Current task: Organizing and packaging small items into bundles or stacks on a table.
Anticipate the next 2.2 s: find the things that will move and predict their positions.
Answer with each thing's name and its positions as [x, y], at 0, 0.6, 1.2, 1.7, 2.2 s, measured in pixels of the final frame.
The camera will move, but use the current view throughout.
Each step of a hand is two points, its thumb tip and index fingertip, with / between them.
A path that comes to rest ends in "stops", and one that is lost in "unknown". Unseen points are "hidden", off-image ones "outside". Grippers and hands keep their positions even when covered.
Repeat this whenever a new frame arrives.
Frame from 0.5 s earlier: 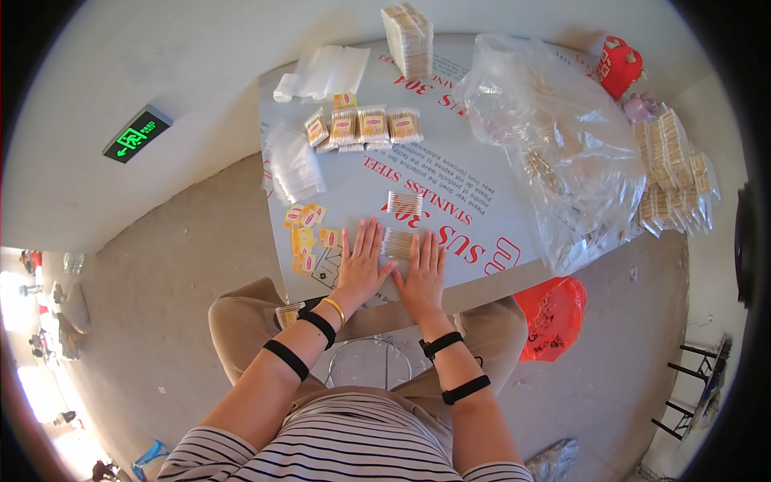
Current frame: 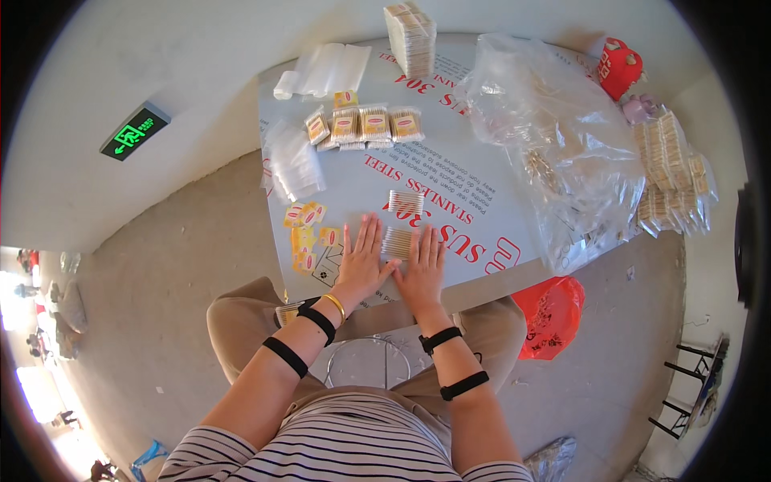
left hand: [399, 261]/[376, 222] [408, 261]/[398, 223] [364, 228]/[356, 207] [363, 368]/[373, 364] [382, 260]/[370, 227]

